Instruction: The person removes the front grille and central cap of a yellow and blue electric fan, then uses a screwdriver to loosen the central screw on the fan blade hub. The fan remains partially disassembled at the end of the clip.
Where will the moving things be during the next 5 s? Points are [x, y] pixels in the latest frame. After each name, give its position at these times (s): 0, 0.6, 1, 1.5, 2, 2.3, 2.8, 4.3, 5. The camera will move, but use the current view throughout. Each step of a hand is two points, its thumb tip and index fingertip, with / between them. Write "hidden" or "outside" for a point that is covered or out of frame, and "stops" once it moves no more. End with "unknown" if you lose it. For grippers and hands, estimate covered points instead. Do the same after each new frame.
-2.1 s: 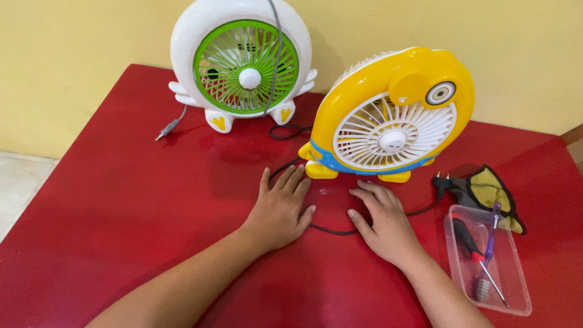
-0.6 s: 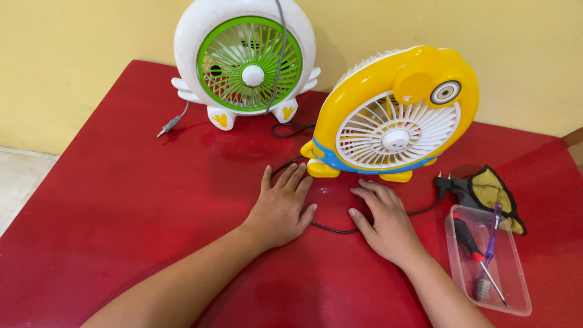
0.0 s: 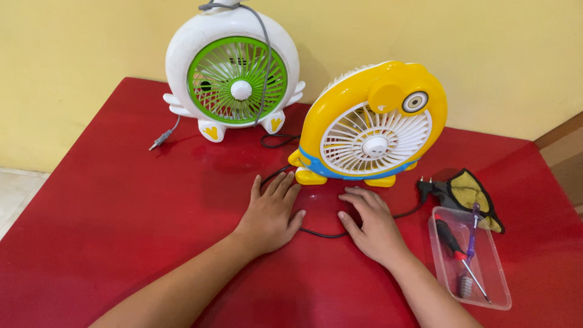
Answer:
yellow and blue electric fan: [372, 126] [372, 126] [372, 126] [372, 126] [354, 150] [351, 144] [330, 137] [322, 178] [321, 219]
small round white cap: [375, 146] [375, 146] [375, 146] [375, 146] [366, 162] [365, 156] [342, 136] [327, 151] [325, 192]
white round front grille: [376, 139] [376, 139] [376, 139] [376, 139] [362, 157] [360, 152] [336, 136] [324, 160] [322, 202]
left hand: [302, 213]/[295, 184] [301, 215]/[294, 185] [302, 212]/[292, 183] [311, 202]/[286, 152] [307, 192]/[290, 155] [308, 187]/[290, 157] [282, 177]/[270, 156] [271, 178]/[260, 182] [265, 220]/[243, 233]
right hand: [341, 215]/[342, 197] [341, 217]/[343, 199] [367, 200]/[373, 197] [374, 191]/[415, 162] [375, 195]/[407, 163] [371, 196]/[399, 159] [373, 198]/[395, 162] [412, 207]/[400, 204] [389, 207]/[392, 210]

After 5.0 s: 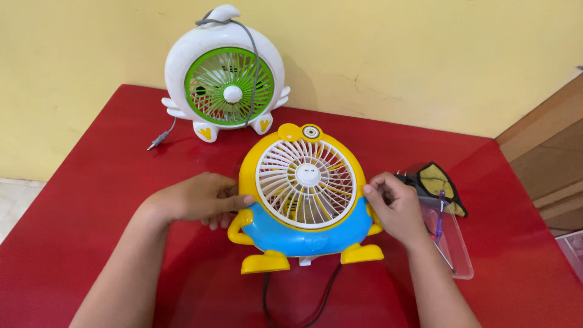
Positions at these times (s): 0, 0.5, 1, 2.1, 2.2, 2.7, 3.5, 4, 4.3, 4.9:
left hand: [255, 199]/[234, 214] [301, 144]/[307, 125] [301, 156]/[312, 134] stops
right hand: [367, 188]/[370, 191] [308, 179]/[306, 151] [294, 181]/[308, 165] [295, 179]/[299, 160] [295, 180]/[301, 158] [292, 177]/[310, 167] [294, 179]/[310, 166] [298, 181]/[305, 159] [294, 176]/[311, 159] [293, 179]/[304, 159]

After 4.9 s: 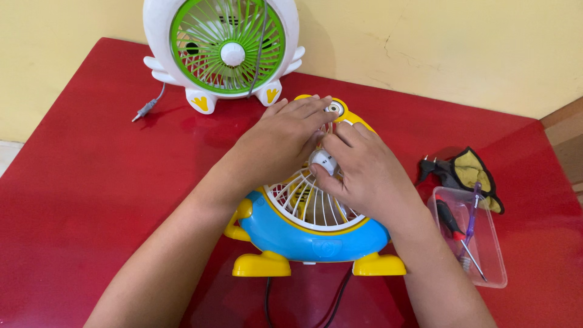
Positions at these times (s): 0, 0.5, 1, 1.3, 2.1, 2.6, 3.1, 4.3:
small round white cap: [324, 162] [325, 163] [332, 161] [339, 163] [333, 168] [330, 164] [334, 165] hidden
left hand: [319, 141]/[335, 112] [322, 139]/[335, 111] [339, 177]/[342, 162] [347, 178]/[345, 160] [329, 187]/[351, 165] [337, 177]/[343, 148] [344, 182]/[354, 149] [336, 162]/[313, 170]
right hand: [312, 172]/[326, 147] [320, 174]/[330, 152] [354, 136]/[352, 107] [353, 136]/[352, 105] [353, 138]/[350, 109] [352, 136]/[350, 108] [357, 137]/[352, 108] [350, 137]/[346, 107]

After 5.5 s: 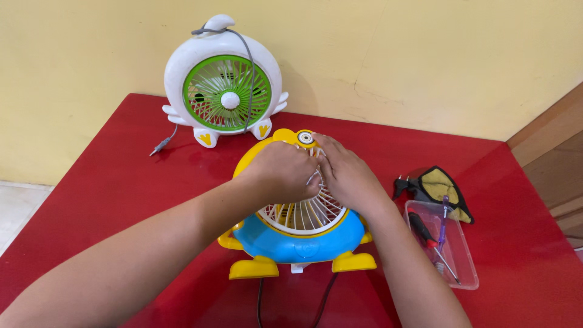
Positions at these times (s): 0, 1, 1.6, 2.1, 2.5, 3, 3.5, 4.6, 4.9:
left hand: [315, 180]/[295, 179] [305, 194]/[311, 178] [317, 186]/[311, 161] [318, 181]/[306, 159] [298, 188]/[308, 171] [302, 195]/[298, 169] [314, 198]/[307, 171] [319, 189]/[308, 163] [316, 168]/[308, 155]

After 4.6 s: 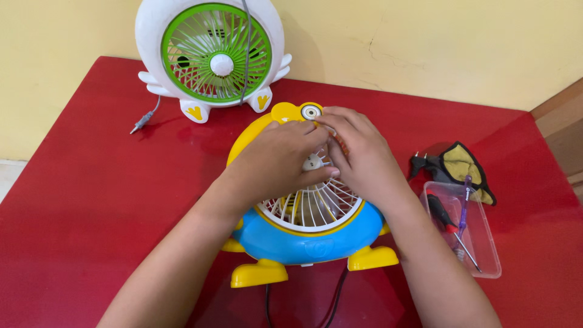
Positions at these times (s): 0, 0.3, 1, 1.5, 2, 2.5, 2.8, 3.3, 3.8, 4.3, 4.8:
small round white cap: [312, 163] [311, 170] [313, 168] [310, 170] [313, 165] [314, 165] [316, 166] [316, 163] [313, 163] [315, 164] [321, 153]
left hand: [335, 177]/[321, 146] [333, 154]/[322, 136] [324, 138]/[307, 159] [313, 125]/[309, 121] [316, 115]/[310, 134] [314, 114]/[309, 139] [322, 163]/[323, 136] [325, 184]/[326, 151] [328, 183]/[323, 148] [314, 183]/[321, 148] [330, 174]/[318, 143]
right hand: [329, 143]/[320, 118] [336, 137]/[323, 119] [315, 183]/[315, 151] [314, 183]/[303, 162] [316, 177]/[305, 158] [317, 181]/[314, 155] [329, 166]/[338, 146] [346, 151]/[346, 131] [341, 153]/[334, 133] [342, 151]/[333, 127] [342, 153]/[329, 124]

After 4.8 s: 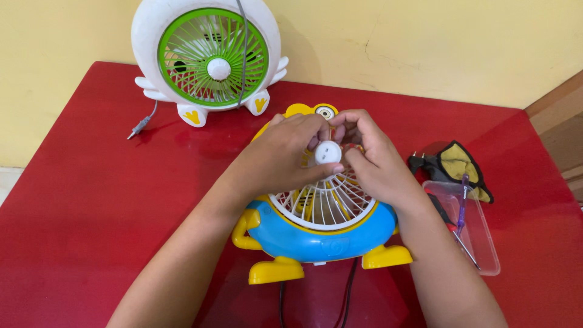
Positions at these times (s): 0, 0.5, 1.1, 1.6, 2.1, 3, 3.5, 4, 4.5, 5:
small round white cap: [328, 153] [331, 143] [412, 166] [466, 189] [447, 192] hidden hidden hidden hidden hidden
white round front grille: [322, 175] [322, 175] [322, 175] [322, 175] [322, 175] [321, 172] [318, 171] [316, 171] [313, 170] [310, 168]
left hand: [338, 173]/[325, 143] [326, 156]/[331, 129] [332, 193]/[335, 138] [323, 210]/[325, 155] [323, 207]/[324, 154] [313, 220]/[303, 179] [308, 219]/[315, 157] [314, 221]/[316, 155] [319, 237]/[315, 156] [316, 229]/[307, 171]
right hand: [347, 153]/[334, 125] [338, 150]/[336, 130] [417, 166]/[412, 152] [470, 186]/[473, 179] [448, 191]/[453, 184] [359, 199]/[362, 185] [357, 193]/[357, 178] [352, 195]/[353, 183] [354, 190]/[356, 180] [351, 183]/[354, 175]

